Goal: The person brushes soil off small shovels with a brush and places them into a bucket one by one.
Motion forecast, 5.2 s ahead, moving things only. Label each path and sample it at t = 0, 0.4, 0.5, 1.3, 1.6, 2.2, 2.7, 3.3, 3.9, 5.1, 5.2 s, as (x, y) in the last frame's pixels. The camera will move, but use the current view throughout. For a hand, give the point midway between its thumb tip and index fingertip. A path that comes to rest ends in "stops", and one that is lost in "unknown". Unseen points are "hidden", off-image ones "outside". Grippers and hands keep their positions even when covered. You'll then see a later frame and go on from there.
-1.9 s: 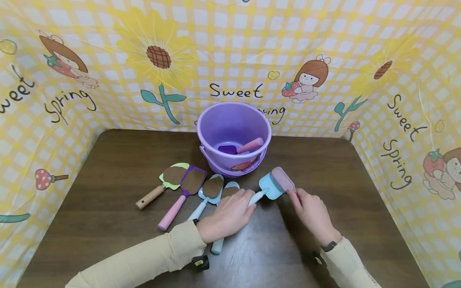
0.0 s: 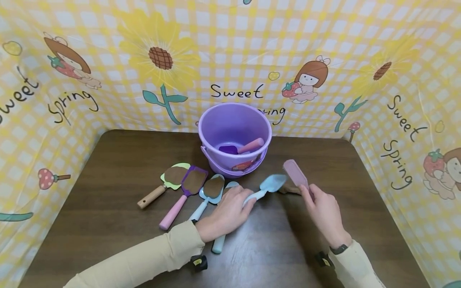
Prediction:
pink brush: (297, 177) (288, 182) (288, 182) (287, 180) (281, 184) (279, 183) (278, 188) (286, 185) (305, 177) (298, 182) (297, 183)
light blue shovel with rounded blade: (259, 194) (258, 192) (258, 192) (258, 195) (259, 196) (259, 193) (259, 192) (261, 190) (263, 186) (224, 145) (223, 143)
left hand: (246, 198) (243, 196) (245, 196) (246, 200) (248, 202) (246, 201) (246, 201) (248, 201) (245, 196) (216, 143) (217, 142)
right hand: (296, 193) (288, 198) (285, 198) (283, 196) (278, 198) (279, 199) (279, 202) (283, 198) (299, 192) (295, 198) (294, 199)

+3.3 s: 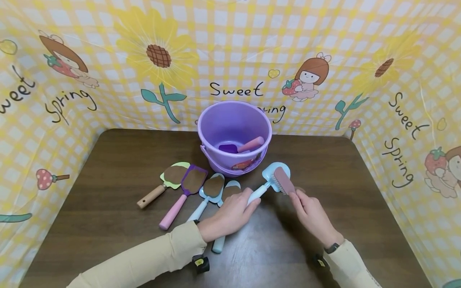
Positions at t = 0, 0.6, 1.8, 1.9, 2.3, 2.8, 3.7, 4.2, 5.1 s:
pink brush: (286, 184) (306, 176) (299, 180) (297, 182) (294, 183) (293, 183) (286, 183) (285, 185) (278, 190)
light blue shovel with rounded blade: (261, 190) (263, 186) (224, 145) (223, 143) (228, 145) (233, 149) stops
light blue shovel with pointed blade: (224, 226) (224, 226) (224, 226) (224, 226) (224, 226) (224, 226) (224, 226) (229, 217) (247, 214)
brown soil clump: (231, 191) (231, 191) (231, 191) (231, 191) (231, 191) (231, 191) (231, 191) (231, 191) (252, 193)
left hand: (248, 200) (246, 196) (215, 142) (217, 141) (219, 140) (221, 147) (227, 209) (228, 225) (234, 213)
right hand: (283, 197) (299, 191) (295, 197) (294, 198) (292, 199) (291, 199) (284, 199) (283, 200) (277, 204)

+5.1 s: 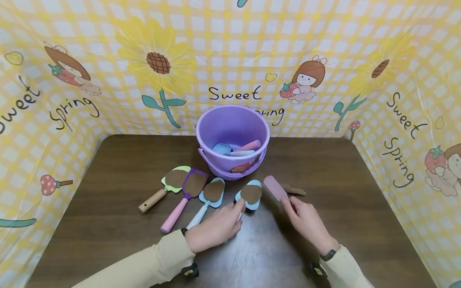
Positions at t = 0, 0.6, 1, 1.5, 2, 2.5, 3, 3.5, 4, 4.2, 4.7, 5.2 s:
pink brush: (277, 191) (266, 195) (261, 195) (267, 192) (267, 190) (271, 190) (271, 190) (266, 192) (270, 187) (265, 194) (274, 187) (270, 187)
light blue shovel with pointed blade: (241, 212) (243, 202) (244, 201) (245, 200) stops
brown soil clump: (251, 194) (254, 183) (264, 185) (266, 182) (263, 187) (260, 191) (261, 192) hidden hidden hidden (266, 190) hidden
left hand: (234, 215) (232, 207) (235, 203) (236, 202) (238, 201) (238, 205) stops
right hand: (277, 206) (267, 210) (263, 209) (268, 206) (267, 205) (270, 204) (270, 205) (268, 206) (271, 203) (268, 207) (274, 202) (271, 202)

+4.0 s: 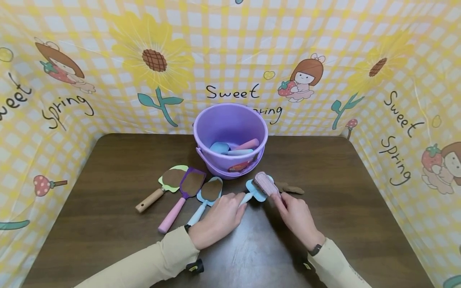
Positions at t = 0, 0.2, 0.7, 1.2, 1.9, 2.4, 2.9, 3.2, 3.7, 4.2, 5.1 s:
pink brush: (269, 186) (263, 193) (273, 186) (268, 186) (272, 183) (269, 187) (276, 183) (280, 179) (271, 188) (284, 179) (275, 181)
right hand: (269, 202) (266, 206) (272, 201) (269, 201) (272, 198) (270, 201) (276, 197) (279, 195) (273, 202) (283, 193) (274, 197)

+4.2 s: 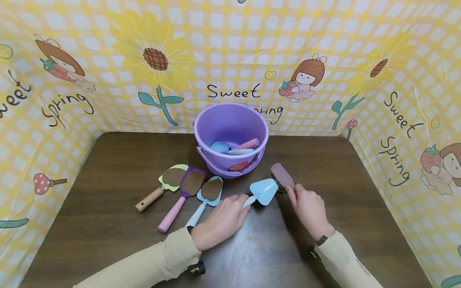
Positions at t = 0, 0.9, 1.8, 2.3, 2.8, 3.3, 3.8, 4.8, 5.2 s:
pink brush: (285, 178) (276, 181) (266, 190) (265, 189) (286, 176) (283, 179) (271, 186) (280, 178) (279, 179)
right hand: (283, 193) (274, 197) (269, 203) (268, 202) (285, 192) (283, 197) (273, 202) (278, 195) (279, 195)

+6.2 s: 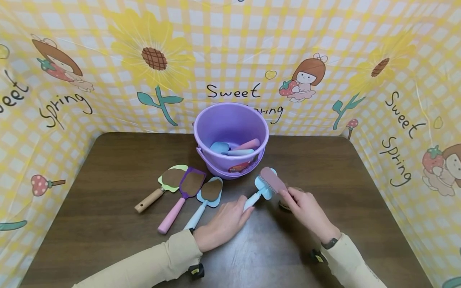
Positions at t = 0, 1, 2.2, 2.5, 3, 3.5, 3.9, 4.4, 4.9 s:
pink brush: (275, 182) (276, 182) (283, 179) (270, 189) (275, 179) (291, 174) (293, 175) (296, 176) (295, 178)
light blue shovel with pointed blade: (254, 198) (255, 199) (255, 195) (254, 195) (256, 199) (251, 196) (237, 159) (221, 144) (224, 140)
left hand: (241, 207) (242, 207) (239, 203) (239, 201) (239, 205) (234, 200) (221, 165) (209, 146) (213, 139)
right hand: (276, 197) (276, 198) (279, 197) (272, 204) (276, 197) (289, 191) (291, 191) (295, 193) (294, 195)

